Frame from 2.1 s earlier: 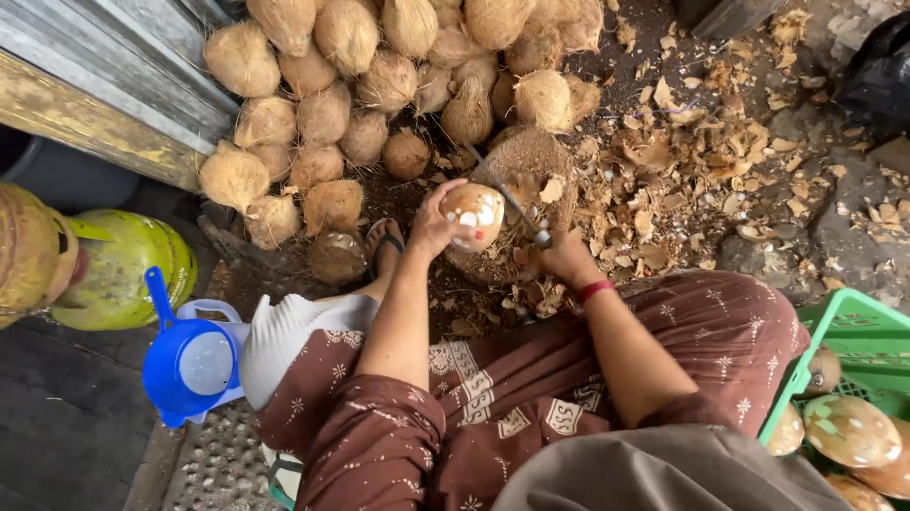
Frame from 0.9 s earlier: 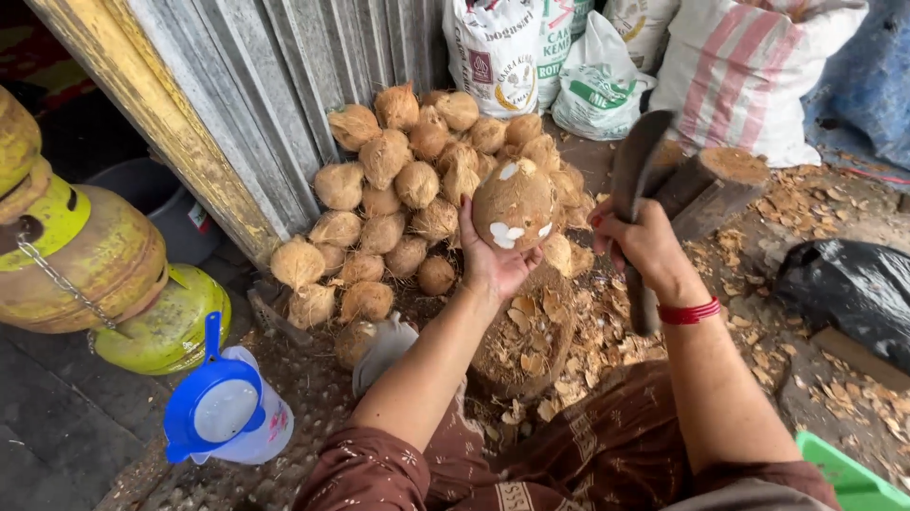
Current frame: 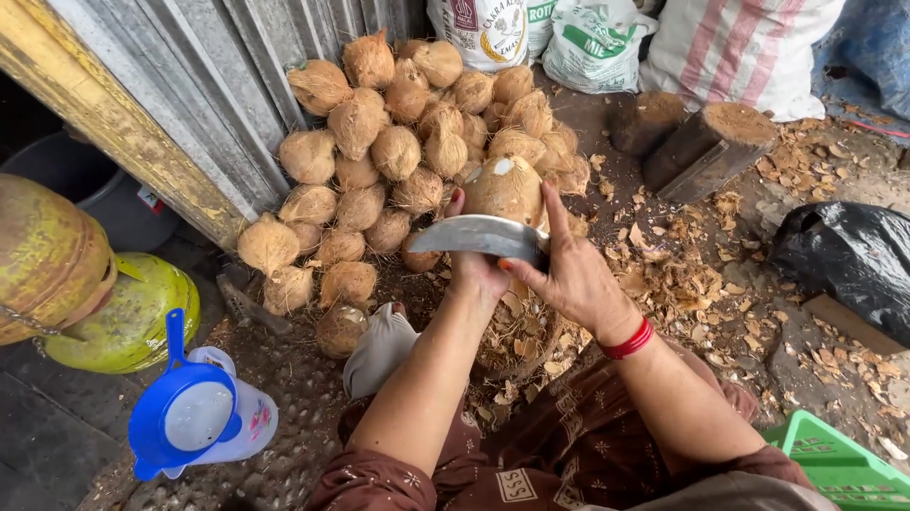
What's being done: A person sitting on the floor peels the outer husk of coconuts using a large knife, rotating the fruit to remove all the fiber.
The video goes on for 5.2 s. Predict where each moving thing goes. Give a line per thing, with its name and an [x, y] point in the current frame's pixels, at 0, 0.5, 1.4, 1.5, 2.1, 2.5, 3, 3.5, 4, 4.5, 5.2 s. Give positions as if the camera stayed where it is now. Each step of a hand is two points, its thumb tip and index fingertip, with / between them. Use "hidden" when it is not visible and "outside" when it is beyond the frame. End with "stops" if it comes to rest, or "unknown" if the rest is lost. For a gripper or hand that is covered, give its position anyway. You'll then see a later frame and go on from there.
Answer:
shelled brown coconut with white patches: [502, 196] [515, 215] [516, 207] [508, 214] [517, 221] [513, 221] [512, 204] [521, 225] [529, 227] [522, 212] [526, 221]
large curved knife: [523, 244] [593, 221] [575, 236] [568, 253] [583, 238] [573, 233] [545, 230] [598, 234] [589, 229] [560, 249] [569, 237]
left hand: [463, 192]/[499, 199] [457, 187]/[510, 193] [459, 186]/[500, 175] [447, 189]/[491, 180] [464, 189]/[497, 181] [484, 192]/[497, 179] [467, 203]/[483, 201] [482, 205]/[492, 181] [508, 209]/[515, 174] [491, 222]/[490, 174] [515, 229]/[489, 175]
right hand: [507, 251]/[548, 184] [596, 181]/[570, 177] [583, 193]/[551, 226] [560, 207]/[545, 232] [587, 195]/[553, 190] [553, 220]/[554, 200] [525, 238]/[567, 182] [592, 195]/[569, 184] [577, 201]/[566, 202] [547, 261]/[573, 197] [554, 241]/[569, 201]

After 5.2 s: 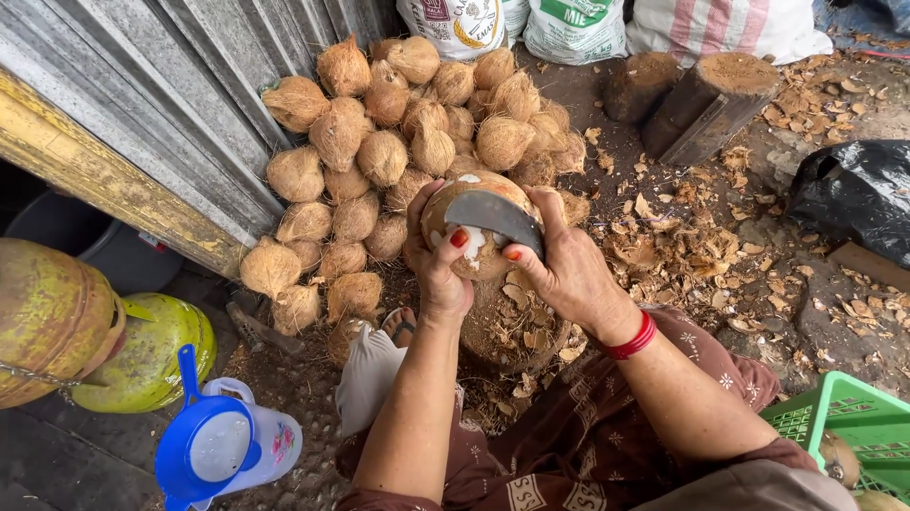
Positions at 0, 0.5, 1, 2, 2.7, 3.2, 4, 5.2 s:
shelled brown coconut with white patches: [479, 223] [496, 220] [485, 205] [493, 225] [497, 232] [510, 210] [469, 205] [499, 232]
large curved knife: [526, 231] [567, 216] [520, 237] [557, 225] [552, 230] [570, 232] [489, 245] [559, 215]
left hand: [466, 234]/[434, 181] [499, 258]/[470, 173] [441, 222]/[457, 217] [478, 247]/[454, 169] [467, 246]/[470, 181] [464, 205]/[481, 173] [438, 204]/[443, 194] [477, 240]/[468, 175]
right hand: [507, 240]/[523, 193] [555, 178]/[531, 199] [500, 253]/[542, 169] [539, 223]/[534, 197] [544, 233]/[532, 195] [568, 171]/[532, 211] [470, 261]/[522, 178] [556, 163]/[529, 191]

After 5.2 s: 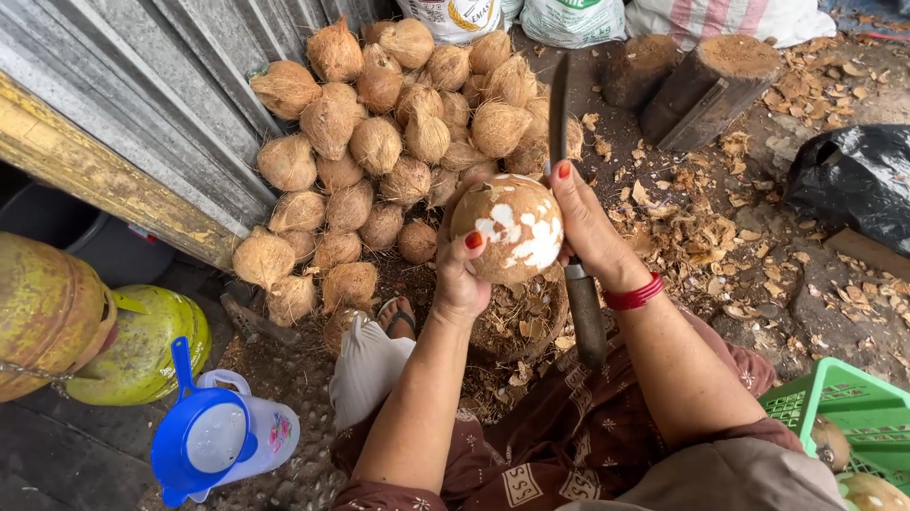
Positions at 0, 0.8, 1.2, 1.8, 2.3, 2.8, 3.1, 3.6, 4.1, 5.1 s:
shelled brown coconut with white patches: [505, 229] [490, 217] [490, 222] [495, 219] [474, 209] [475, 213] [476, 218] [479, 216] [498, 232] [473, 210]
large curved knife: [564, 213] [526, 229] [527, 229] [546, 247] [490, 247] [507, 222] [545, 248] [511, 239] [567, 221] [493, 249]
left hand: [484, 235]/[476, 169] [465, 239]/[460, 172] [487, 232]/[472, 175] [476, 227]/[403, 152] [467, 208]/[449, 181] [475, 214]/[431, 178] [461, 199]/[437, 176] [442, 190]/[465, 186] [479, 212]/[471, 187] [451, 198]/[463, 184]
right hand: [564, 160]/[534, 188] [514, 248]/[534, 188] [524, 238]/[536, 194] [558, 173]/[508, 227] [473, 259]/[524, 184] [494, 234]/[520, 189] [539, 180]/[520, 195] [491, 251]/[526, 178] [546, 192]/[533, 180] [476, 263]/[528, 189]

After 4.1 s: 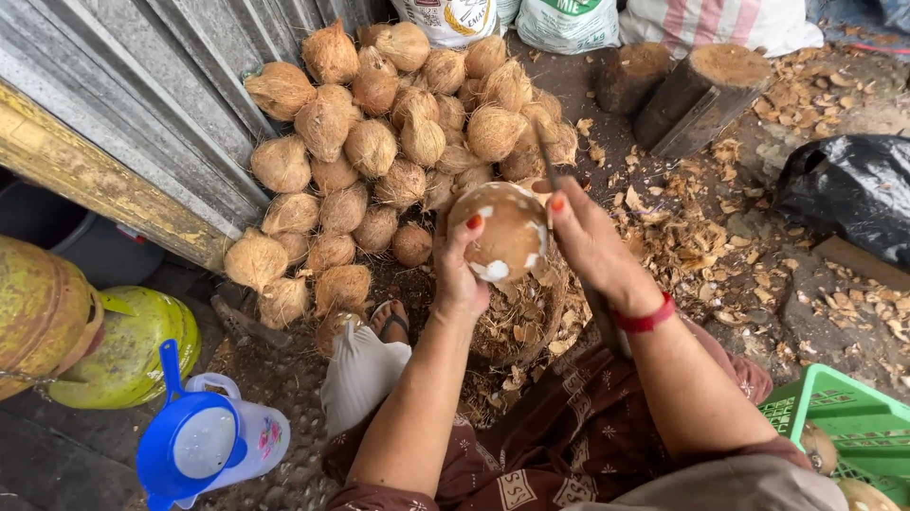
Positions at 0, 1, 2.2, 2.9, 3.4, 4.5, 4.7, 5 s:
shelled brown coconut with white patches: [496, 231] [471, 208] [465, 206] [473, 210] [486, 220] [488, 227] [499, 228] [512, 213]
large curved knife: [566, 220] [495, 248] [495, 241] [508, 222] [550, 230] [525, 217] [558, 238] [556, 252]
left hand: [476, 211]/[469, 185] [448, 196]/[461, 182] [472, 205]/[448, 191] [471, 205]/[440, 181] [473, 195]/[467, 158] [499, 235]/[471, 177] [523, 233]/[488, 176] [432, 195]/[416, 172]
right hand: [544, 191]/[531, 178] [474, 263]/[526, 188] [480, 252]/[521, 185] [490, 231]/[520, 196] [535, 174]/[521, 184] [519, 225]/[526, 200] [556, 184]/[525, 229] [560, 169]/[510, 221]

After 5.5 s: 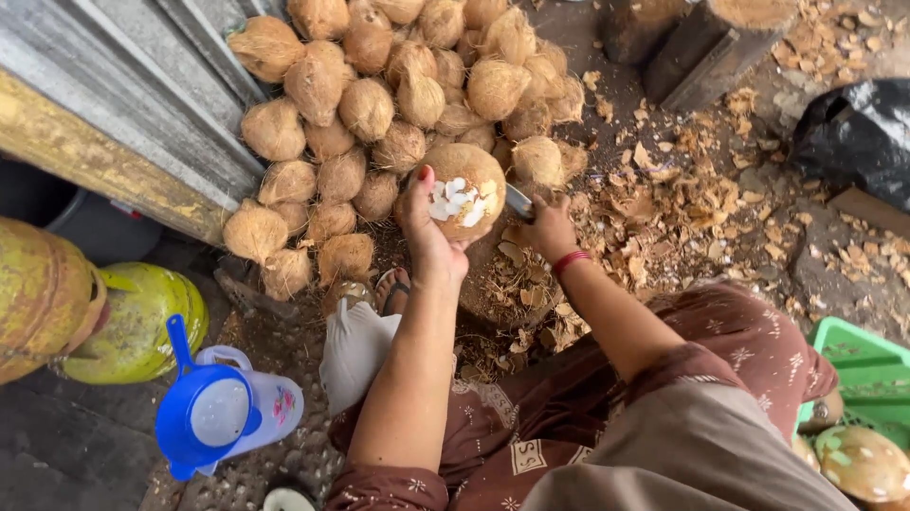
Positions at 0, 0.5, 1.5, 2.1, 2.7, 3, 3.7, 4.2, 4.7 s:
shelled brown coconut with white patches: [461, 192] [682, 255] hidden hidden hidden hidden hidden hidden hidden
large curved knife: [520, 203] [509, 251] [509, 251] [490, 304] [535, 216] [541, 248] [591, 325] [544, 263] [534, 259]
pale fibrous coconut: [255, 231] [255, 231] [255, 231] [255, 231] [255, 231] [255, 231] [254, 273] [464, 218] [479, 232]
left hand: [421, 166]/[429, 171] [587, 230]/[577, 176] [367, 222]/[404, 220] [351, 191]/[345, 181] [444, 257]/[430, 244] [378, 280]/[366, 268] [284, 280]/[227, 257] [477, 249]/[468, 186] [481, 262]/[483, 199]
right hand: [525, 229]/[530, 201] [743, 243]/[700, 224] [470, 310]/[470, 266] [502, 344]/[494, 324] [510, 266]/[520, 258] [514, 296]/[533, 293] [577, 365]/[588, 373] [545, 303]/[551, 306] [533, 280]/[540, 270]

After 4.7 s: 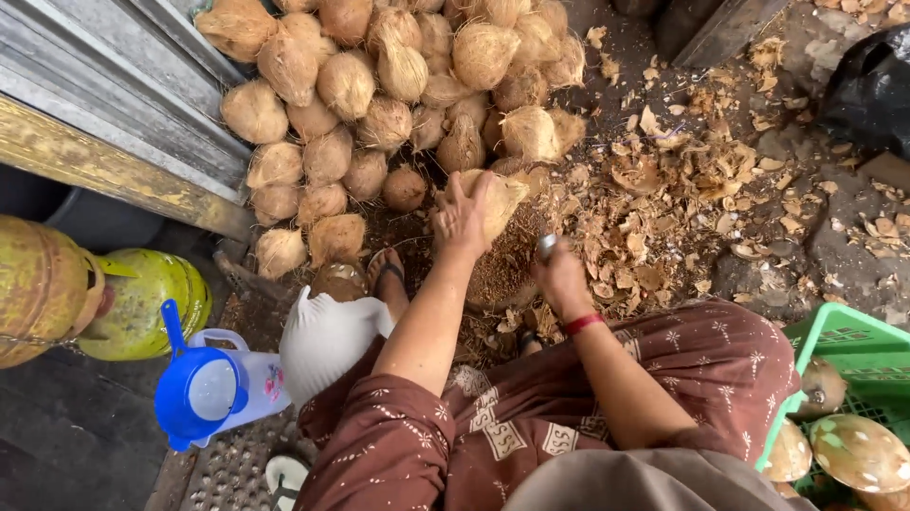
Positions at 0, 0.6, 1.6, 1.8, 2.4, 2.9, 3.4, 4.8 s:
large curved knife: [547, 230] [531, 211] [588, 166] [515, 242] [532, 214] [506, 236] [518, 228] [536, 239]
pale fibrous coconut: [485, 203] [482, 207] [488, 206] [480, 207] [481, 211] [464, 234] [475, 211] [489, 209]
left hand: [481, 242]/[486, 172] [485, 242]/[480, 178] [486, 238]/[477, 172] [484, 237]/[472, 177] [475, 244]/[473, 174] [480, 245]/[448, 200] [480, 250]/[466, 180] [501, 239]/[477, 172]
right hand: [537, 264]/[547, 252] [523, 265]/[530, 253] [537, 212]/[552, 207] [500, 289]/[506, 283] [516, 271]/[522, 258] [511, 291]/[520, 285] [515, 284]/[523, 273] [524, 286]/[535, 275]

